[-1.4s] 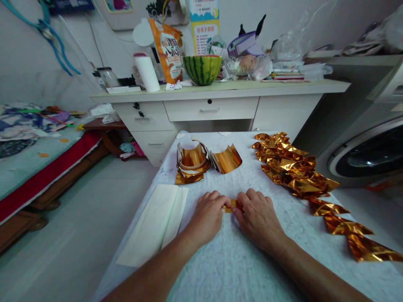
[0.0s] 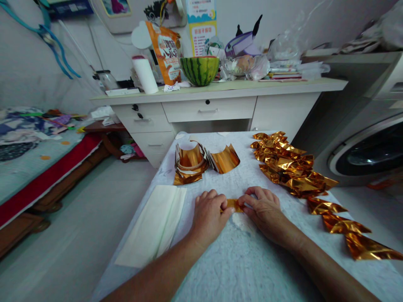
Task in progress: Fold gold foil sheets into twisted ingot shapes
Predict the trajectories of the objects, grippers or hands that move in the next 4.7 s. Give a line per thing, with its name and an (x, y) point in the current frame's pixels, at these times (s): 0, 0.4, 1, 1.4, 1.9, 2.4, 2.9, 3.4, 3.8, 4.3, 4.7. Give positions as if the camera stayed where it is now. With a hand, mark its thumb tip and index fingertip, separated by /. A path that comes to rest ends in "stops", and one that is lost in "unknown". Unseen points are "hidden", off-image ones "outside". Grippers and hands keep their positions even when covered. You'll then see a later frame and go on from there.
gold foil sheet: (234, 205) (234, 205) (234, 205) (234, 207) (235, 202) (234, 202) (235, 205) (234, 211) (233, 211) (232, 211) (234, 215)
left hand: (231, 209)/(225, 212) (219, 208)/(224, 206) (214, 210)/(224, 205) (221, 210)/(223, 211) (221, 204)/(225, 200) (224, 208)/(228, 205) (226, 210)/(230, 207) (224, 214)/(232, 211) (223, 211)/(229, 212) (223, 209)/(228, 211) (224, 212)/(232, 207)
right hand: (245, 207)/(238, 205) (251, 207)/(239, 206) (246, 208)/(244, 204) (249, 208)/(247, 209) (244, 211)/(244, 205) (246, 210)/(244, 208) (246, 212)/(247, 212) (240, 214)/(243, 214) (242, 212)/(243, 215) (242, 210)/(242, 215) (242, 213)/(242, 219)

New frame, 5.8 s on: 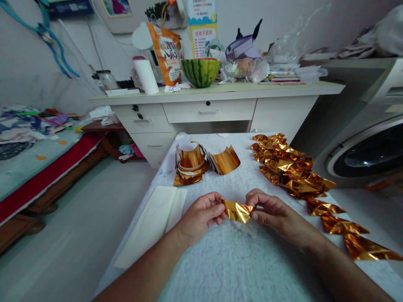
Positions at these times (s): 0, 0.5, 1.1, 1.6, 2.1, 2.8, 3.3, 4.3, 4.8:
left hand: (227, 207)/(224, 204) (229, 212)/(226, 211) (229, 215)/(226, 213) (232, 215)/(226, 213) (226, 219)/(231, 222) (229, 219)/(233, 223) (231, 218)/(235, 225) (226, 212)/(229, 213) (224, 214)/(228, 215)
right hand: (252, 214)/(253, 214) (253, 215)/(252, 216) (252, 218)/(254, 219) (250, 218)/(251, 219) (251, 210)/(247, 203) (246, 206)/(251, 213) (245, 208)/(245, 207) (249, 214)/(250, 215) (245, 217)/(248, 217)

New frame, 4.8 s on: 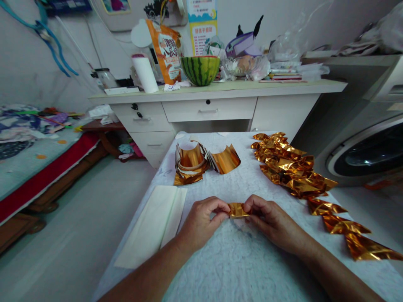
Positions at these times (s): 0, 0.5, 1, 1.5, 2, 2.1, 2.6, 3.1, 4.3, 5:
gold foil sheet: (237, 210) (237, 207) (240, 205) (257, 192) (318, 171) (319, 171) hidden hidden hidden hidden
left hand: (225, 213)/(229, 214) (222, 213)/(229, 214) (223, 213)/(234, 214) (223, 215)/(232, 191) (222, 215)/(232, 192) (222, 216)/(232, 193) (223, 217)/(232, 196) (226, 216)/(236, 210) (224, 208)/(230, 210) (224, 209)/(231, 211)
right hand: (246, 216)/(248, 217) (249, 209)/(248, 213) (251, 202)/(252, 204) (265, 189)/(267, 189) (332, 170)/(331, 168) (334, 170)/(332, 169) (345, 171)/(343, 162) (250, 200)/(246, 201) (222, 175)/(222, 171) (224, 172)/(225, 173)

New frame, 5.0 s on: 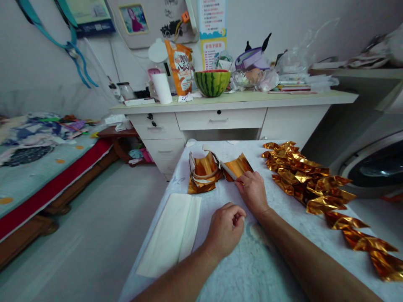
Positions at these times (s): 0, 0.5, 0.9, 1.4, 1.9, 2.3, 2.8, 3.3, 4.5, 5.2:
gold foil sheet with white back: (236, 168) (235, 170) (243, 166) (254, 209) (242, 212) (247, 219) (252, 223) (250, 225) (251, 222) (252, 222)
left hand: (240, 219)/(247, 222) (240, 220)/(247, 222) (241, 220)/(247, 223) (226, 201)/(231, 198) (229, 200)/(224, 192) (230, 208)/(227, 196) (231, 218)/(233, 197) (236, 225)/(243, 213) (237, 216)/(239, 203) (237, 216)/(243, 206)
right hand: (237, 181)/(237, 183) (240, 178)/(239, 183) (251, 169)/(251, 174) (263, 197)/(261, 199) (255, 221)/(255, 194) (266, 224)/(255, 220) (275, 235)/(263, 234) (265, 231)/(266, 241) (264, 220)/(262, 201) (262, 215)/(260, 209)

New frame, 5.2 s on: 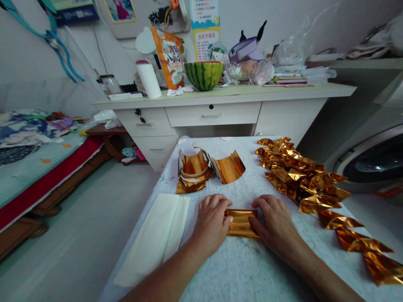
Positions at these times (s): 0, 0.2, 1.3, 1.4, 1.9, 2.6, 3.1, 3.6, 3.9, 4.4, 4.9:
left hand: (227, 217)/(234, 206) (228, 217)/(235, 207) (233, 219)/(232, 219) (233, 219)/(233, 220) (232, 218)/(231, 221) (232, 220)/(231, 222) (232, 220)/(231, 223) (229, 216)/(231, 221) (225, 217)/(228, 221) (225, 216)/(233, 213) (231, 225)/(237, 224)
right hand: (254, 215)/(252, 209) (254, 215)/(252, 214) (256, 211)/(257, 216) (256, 211)/(257, 216) (258, 211)/(259, 216) (258, 211)/(260, 218) (258, 210)/(260, 218) (252, 211)/(253, 218) (250, 212)/(250, 218) (250, 213)/(251, 212) (251, 214)/(244, 224)

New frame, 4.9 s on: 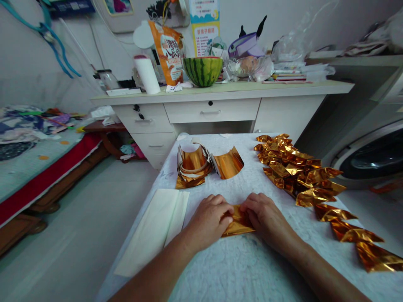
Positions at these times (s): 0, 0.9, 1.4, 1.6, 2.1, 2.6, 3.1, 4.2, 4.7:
left hand: (230, 218)/(235, 217) (234, 227)/(237, 215) (243, 232)/(248, 232) (244, 237)/(250, 234) (244, 242)/(243, 240) (234, 233)/(232, 240) (223, 234)/(227, 227) (219, 235)/(227, 228) (228, 235)/(227, 234)
right hand: (249, 208)/(242, 217) (243, 222)/(240, 215) (251, 215)/(242, 213) (251, 218)/(242, 212) (251, 220)/(243, 211) (240, 225)/(242, 211) (230, 231)/(241, 214) (263, 225)/(249, 205) (244, 228)/(242, 233)

